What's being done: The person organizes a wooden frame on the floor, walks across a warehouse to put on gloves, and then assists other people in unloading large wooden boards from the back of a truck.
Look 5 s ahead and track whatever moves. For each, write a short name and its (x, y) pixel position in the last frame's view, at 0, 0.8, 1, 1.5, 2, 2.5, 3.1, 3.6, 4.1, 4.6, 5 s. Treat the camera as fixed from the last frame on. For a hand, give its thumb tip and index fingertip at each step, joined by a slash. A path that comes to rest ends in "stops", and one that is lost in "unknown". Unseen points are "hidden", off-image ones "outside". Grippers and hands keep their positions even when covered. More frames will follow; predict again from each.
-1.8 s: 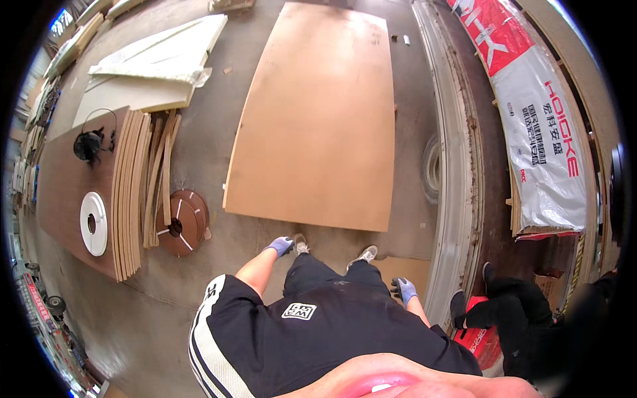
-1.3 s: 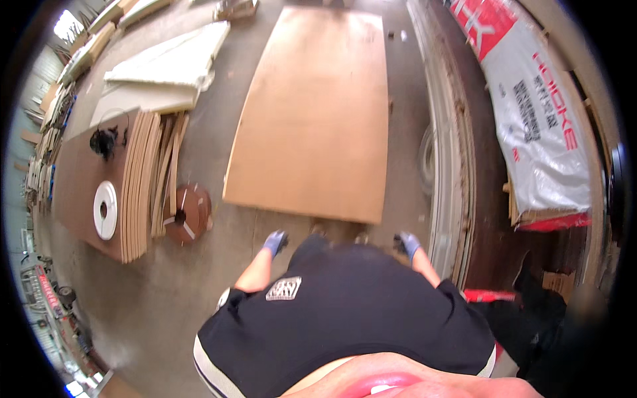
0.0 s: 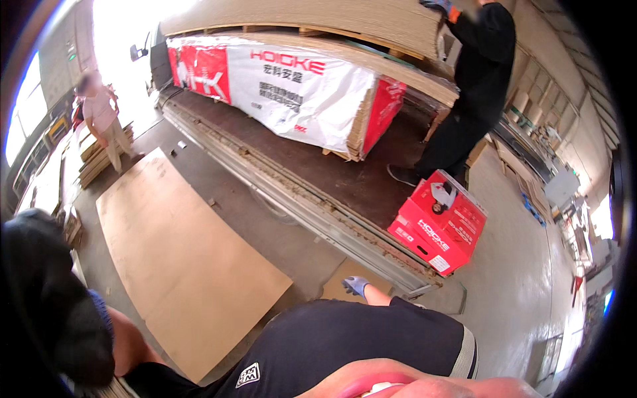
left hand: (115, 257)/(90, 213) (432, 61)/(434, 36) (433, 29)/(432, 10) (491, 34)/(491, 2) (249, 294)/(251, 281) (303, 338)/(304, 333) (296, 296)/(297, 293) (299, 293)/(301, 291) (302, 293)/(304, 291) (286, 310)/(285, 308) (276, 317)/(277, 314)
right hand: (342, 280)/(342, 283) (420, 250)/(415, 251) (401, 236)/(397, 236) (366, 305)/(365, 301) (374, 321)/(373, 320) (382, 287)/(382, 289) outside outside (517, 12)/(523, 8) (500, 11)/(508, 8) outside

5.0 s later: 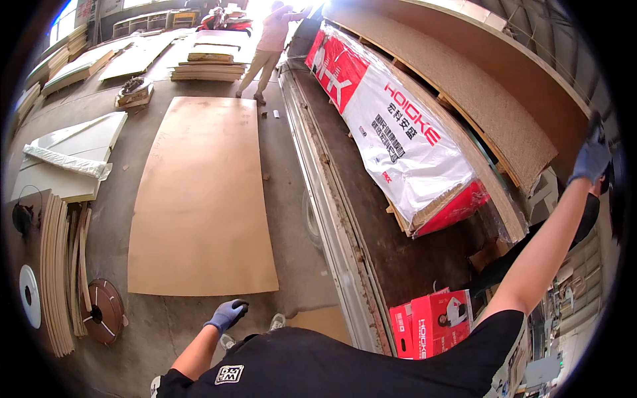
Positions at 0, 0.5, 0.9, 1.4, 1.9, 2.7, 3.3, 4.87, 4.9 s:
large orange-brown laminated board: (488, 58) (424, 6) (500, 94) (431, 106) (382, 145) (258, 194) (221, 203) (205, 270) (203, 268)
left hand: (244, 307)/(247, 305) (409, 182)/(421, 145) (478, 104)/(490, 97) (404, 189)/(397, 148) (272, 273)/(284, 245) (147, 296)/(156, 285) (181, 314)/(185, 309) (201, 332)/(204, 336) (202, 332)/(204, 335)

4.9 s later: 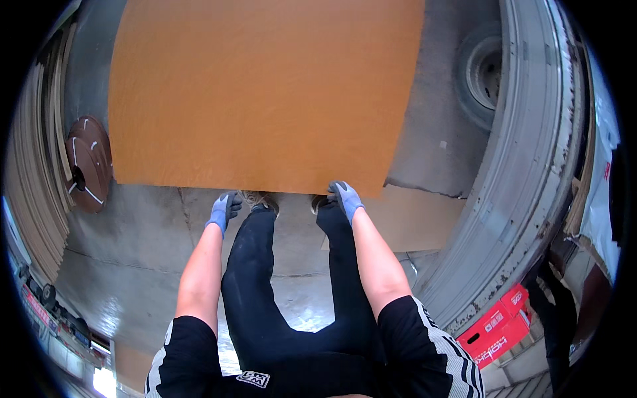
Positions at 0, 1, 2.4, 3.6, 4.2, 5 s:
left hand: (234, 192)/(237, 193) (349, 304)/(343, 296) (368, 307)/(365, 293) unknown
right hand: (335, 183)/(330, 183) (449, 286)/(444, 281) unknown

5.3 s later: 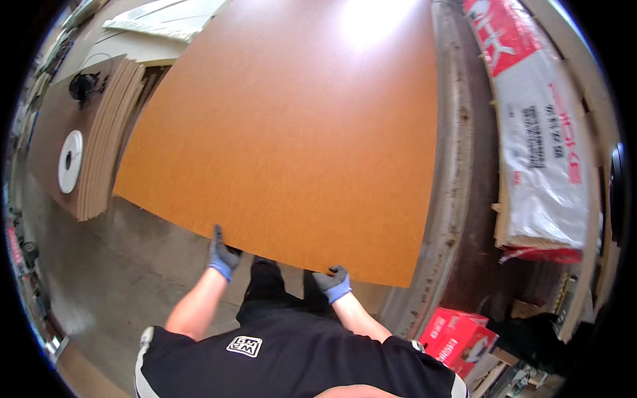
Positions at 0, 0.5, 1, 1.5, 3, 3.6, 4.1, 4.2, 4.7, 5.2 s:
large orange-brown laminated board: (299, 134) (281, 174) (280, 182) (278, 187) (334, 119) stops
left hand: (218, 226)/(231, 219) (243, 236)/(241, 243) (276, 256)/(277, 258) (253, 227)/(252, 232) (266, 218)/(264, 218) (319, 256)/(315, 253) (282, 263)/(281, 258) (279, 262)/(277, 258) (286, 246)/(285, 248) (319, 244)/(316, 243)
right hand: (331, 265)/(326, 251) (299, 252)/(295, 257) (328, 254)/(329, 257) (345, 246)/(348, 247) (414, 304)/(416, 302) unknown

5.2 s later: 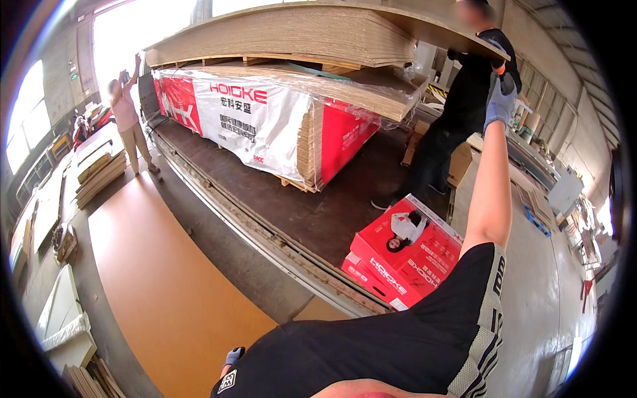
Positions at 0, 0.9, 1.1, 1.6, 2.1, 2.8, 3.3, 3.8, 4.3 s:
large orange-brown laminated board: (338, 10) (239, 6) (218, 23) (174, 45) (238, 39) (189, 236) (165, 322) (177, 333) (207, 343)
left hand: (243, 348)/(245, 349) (230, 360)/(234, 361) (192, 276)/(188, 264) (224, 9)/outside (160, 138)/(162, 116) (171, 370)/(174, 362) outside (237, 384)/(244, 385) (242, 376)/(248, 376)
right hand: (496, 77)/(504, 72) outside outside (155, 2)/outside (148, 170)/(126, 94) (320, 145)/(313, 141) (259, 316)/(252, 314) (263, 330)/(266, 332) (284, 335)/(290, 324)

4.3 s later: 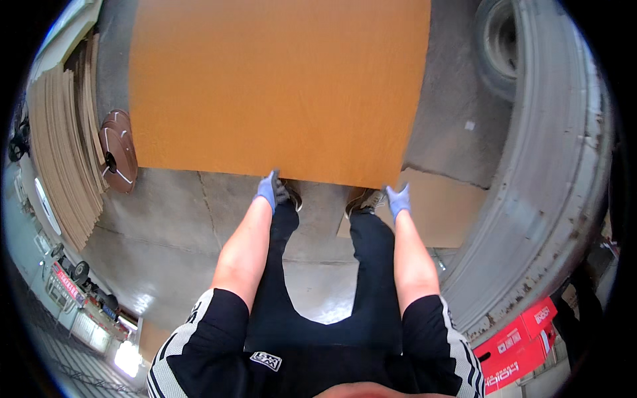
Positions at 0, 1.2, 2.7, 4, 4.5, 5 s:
large orange-brown laminated board: (277, 80) outside stops
left hand: (274, 168)/(282, 175) (308, 243)/(305, 245) (414, 304)/(415, 282) unknown
right hand: (386, 186)/(407, 181) (381, 251)/(385, 242) unknown

